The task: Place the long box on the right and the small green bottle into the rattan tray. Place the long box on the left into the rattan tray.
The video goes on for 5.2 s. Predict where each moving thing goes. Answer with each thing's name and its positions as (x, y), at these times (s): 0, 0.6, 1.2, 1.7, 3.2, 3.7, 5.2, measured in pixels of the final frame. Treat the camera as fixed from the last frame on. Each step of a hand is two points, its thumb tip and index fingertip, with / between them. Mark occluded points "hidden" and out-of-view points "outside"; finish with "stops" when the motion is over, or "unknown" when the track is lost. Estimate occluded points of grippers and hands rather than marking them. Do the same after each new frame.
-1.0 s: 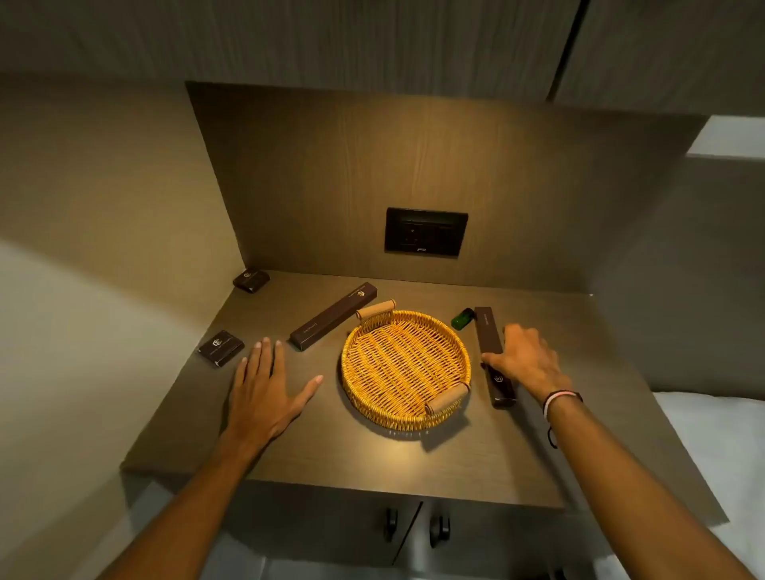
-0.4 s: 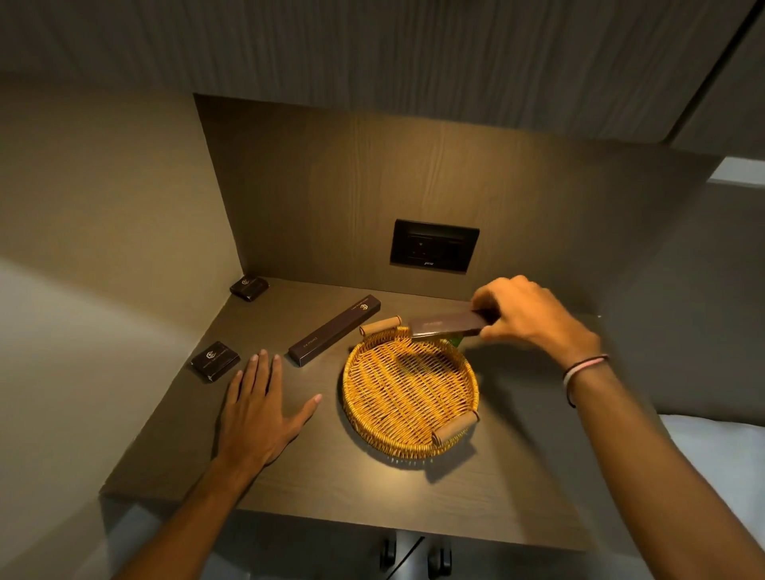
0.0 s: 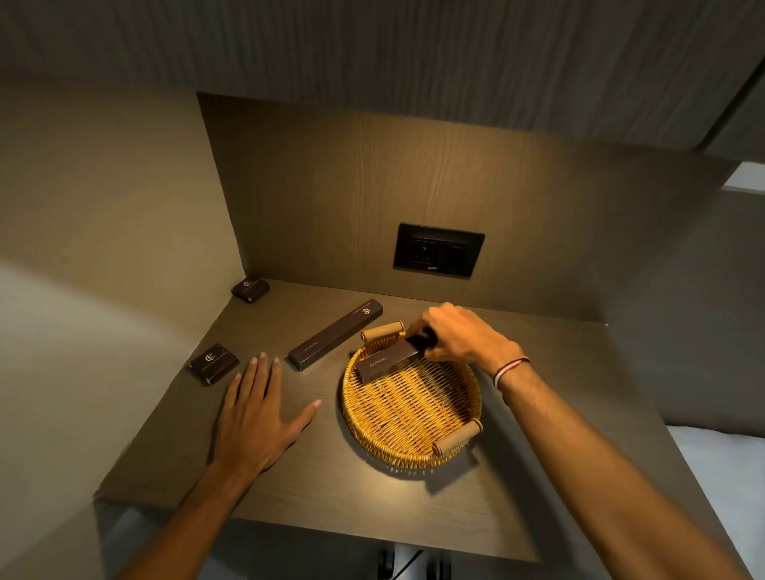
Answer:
long brown box: (400, 354) (416, 348) stops
long brown box: (336, 334) (336, 334) (375, 275) (446, 395) (457, 408) stops
small green bottle: (471, 356) (471, 356) (471, 356) (471, 356) (498, 331) (461, 369) (464, 366)
left hand: (314, 404)/(274, 360) (311, 396)/(270, 351) (311, 393)/(268, 349) (311, 407)/(269, 362) (310, 399)/(268, 355) (318, 402)/(277, 358) (221, 386)/(218, 359)
right hand: (425, 353)/(410, 331) (391, 306)/(368, 286) (419, 266)/(407, 246) (492, 375)/(470, 360) (507, 341)/(502, 329) (460, 364)/(460, 347) (480, 381)/(501, 347)

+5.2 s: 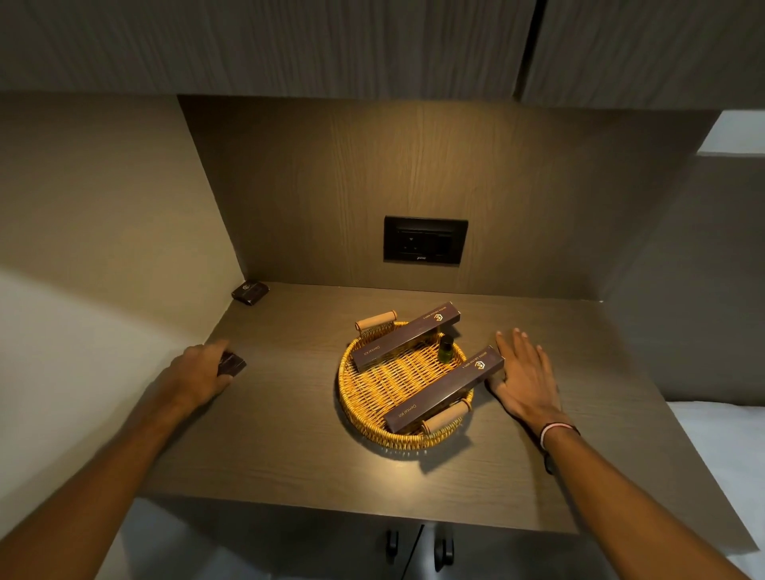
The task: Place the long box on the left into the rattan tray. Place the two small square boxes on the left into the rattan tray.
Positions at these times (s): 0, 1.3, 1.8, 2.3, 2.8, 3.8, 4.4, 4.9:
long brown box: (406, 336) (406, 336) (406, 336) (406, 336) (406, 336) (406, 336) (406, 336) (362, 356)
long brown box: (443, 390) (443, 390) (443, 390) (443, 390) (443, 390) (443, 390) (443, 390) (436, 359)
small green bottle: (446, 348) (446, 348) (446, 348) (446, 348) (446, 348) (446, 348) (446, 348) (397, 334)
small square brown box: (227, 364) (376, 388) (376, 388) (376, 388) (376, 388) (376, 388) (376, 388) (397, 418)
small square brown box: (250, 292) (250, 292) (265, 288) (296, 306) (326, 324) (401, 375) (401, 375) (392, 383)
left hand: (230, 380)/(226, 355) (306, 328)/(297, 319) (268, 308)/(261, 285) (298, 321)/(294, 302) (334, 339)/(324, 300) (411, 344)/(400, 325) (372, 309)/(381, 327) (334, 354)/(351, 373)
right hand: (482, 366)/(502, 331) (500, 370)/(517, 334) (490, 382)/(503, 343) (482, 371)/(494, 335) (476, 378)/(486, 340) (492, 373)/(498, 341) (436, 413)/(454, 388) (452, 356)/(445, 369)

